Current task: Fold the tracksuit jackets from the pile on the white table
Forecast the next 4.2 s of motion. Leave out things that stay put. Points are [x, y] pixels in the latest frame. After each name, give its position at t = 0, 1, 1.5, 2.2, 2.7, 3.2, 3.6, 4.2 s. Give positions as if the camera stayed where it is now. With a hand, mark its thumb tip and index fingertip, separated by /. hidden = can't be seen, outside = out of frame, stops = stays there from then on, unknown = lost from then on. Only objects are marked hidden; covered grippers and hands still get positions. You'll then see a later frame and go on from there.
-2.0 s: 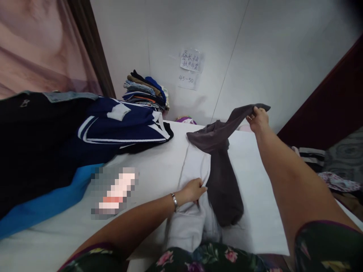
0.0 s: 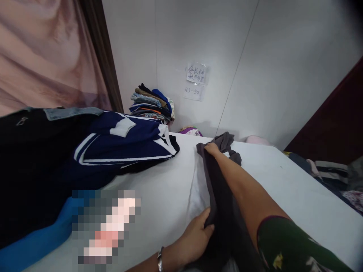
dark grey and white hooded jacket: [220, 208] [216, 206] [218, 207] [217, 204] [220, 212] [222, 216] [205, 212] [201, 210]
left hand: [216, 226]/[216, 207] [210, 226]/[217, 210] [204, 225]/[205, 226] [198, 220]/[192, 210] [196, 220]/[192, 209] [198, 222]/[187, 203] [171, 207]/[169, 187] [162, 210]/[162, 205]

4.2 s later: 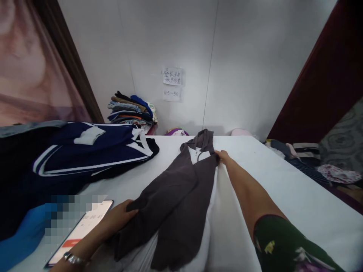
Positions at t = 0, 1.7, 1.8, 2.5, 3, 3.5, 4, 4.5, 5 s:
dark grey and white hooded jacket: [179, 204] [198, 198] [199, 197] [207, 198] [199, 198] [197, 199] [200, 199] [203, 196] [203, 199]
left hand: [137, 210]/[138, 206] [163, 174]/[164, 174] [165, 175]/[163, 173] [148, 181]/[144, 185] [153, 193]/[153, 197] [158, 195]/[156, 183] [160, 199]/[161, 187] [157, 201]/[162, 188] [157, 198]/[161, 189]
right hand: [214, 150]/[219, 151] [285, 169]/[292, 170] [284, 172]/[290, 170] [209, 208]/[202, 200] [208, 198]/[201, 192] [212, 202]/[201, 195] [234, 161]/[230, 153] [231, 160]/[228, 161] [232, 159]/[229, 159]

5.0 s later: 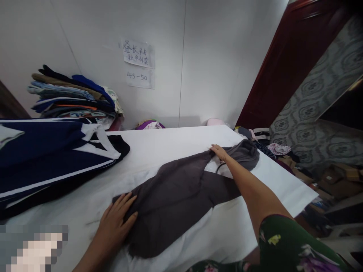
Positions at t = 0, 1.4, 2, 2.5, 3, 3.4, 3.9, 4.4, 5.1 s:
dark grey and white hooded jacket: [187, 195] [180, 197] [174, 196] [178, 192] [180, 190] [179, 189] [175, 200] stops
left hand: [133, 210]/[138, 197] [141, 175]/[135, 170] [138, 168]/[132, 170] [157, 191]/[158, 178] [155, 190]/[157, 177] [156, 190]/[158, 177] [159, 191]/[160, 178] [156, 178]/[156, 170] [174, 177]/[172, 170]
right hand: [212, 150]/[208, 151] [211, 150]/[212, 147] [211, 150]/[212, 148] [208, 168]/[206, 161] unknown

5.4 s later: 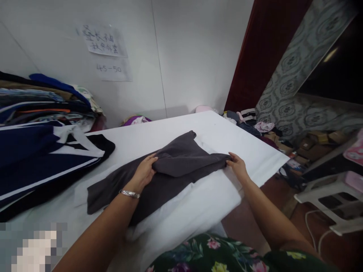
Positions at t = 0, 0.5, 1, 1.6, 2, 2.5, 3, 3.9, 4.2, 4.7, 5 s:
left hand: [159, 159]/[159, 154] [155, 160]/[157, 156] [158, 161]/[156, 159] [159, 165]/[158, 156] [159, 155]/[162, 148] [177, 158]/[172, 152] [167, 157]/[163, 154] [162, 154]/[166, 157] [160, 154]/[163, 160] [176, 158]/[180, 158] [169, 156]/[175, 157]
right hand: [226, 160]/[227, 153] [216, 168]/[212, 167] [200, 148]/[198, 143] [196, 143]/[197, 139] [180, 162]/[179, 157] [186, 155]/[183, 152] [191, 153]/[189, 149] [189, 149]/[188, 159] [191, 149]/[191, 153] [193, 143]/[190, 145] [165, 151]/[163, 147]

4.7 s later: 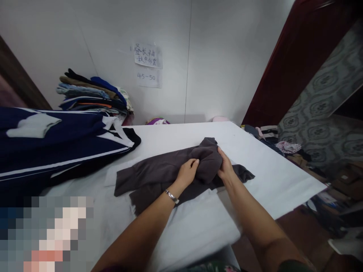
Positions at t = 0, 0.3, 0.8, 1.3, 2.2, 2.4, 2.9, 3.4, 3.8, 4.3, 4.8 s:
left hand: [198, 159]/[201, 160] [191, 155]/[196, 158] [184, 149]/[189, 157] [185, 156]/[186, 151] [185, 157]/[185, 154] [184, 160]/[184, 156] [180, 164]/[180, 154] [191, 166]/[187, 158] stops
right hand: [217, 147]/[212, 149] [189, 150]/[187, 146] [199, 166]/[198, 155] [218, 170]/[209, 161] [200, 182]/[200, 175] [200, 186]/[197, 180] [195, 174]/[196, 162] [193, 150]/[195, 144] [199, 150]/[200, 146] [247, 165]/[245, 163] [245, 170]/[243, 168]

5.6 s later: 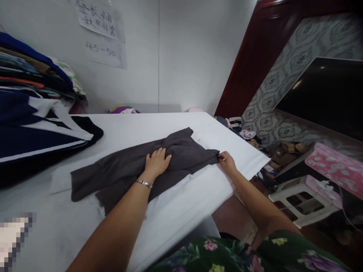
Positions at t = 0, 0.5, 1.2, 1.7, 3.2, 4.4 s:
right hand: [220, 160]/[218, 158] [218, 155]/[217, 152] [205, 143]/[206, 143] [201, 146]/[205, 147] [184, 159]/[180, 153] [178, 182]/[174, 183]

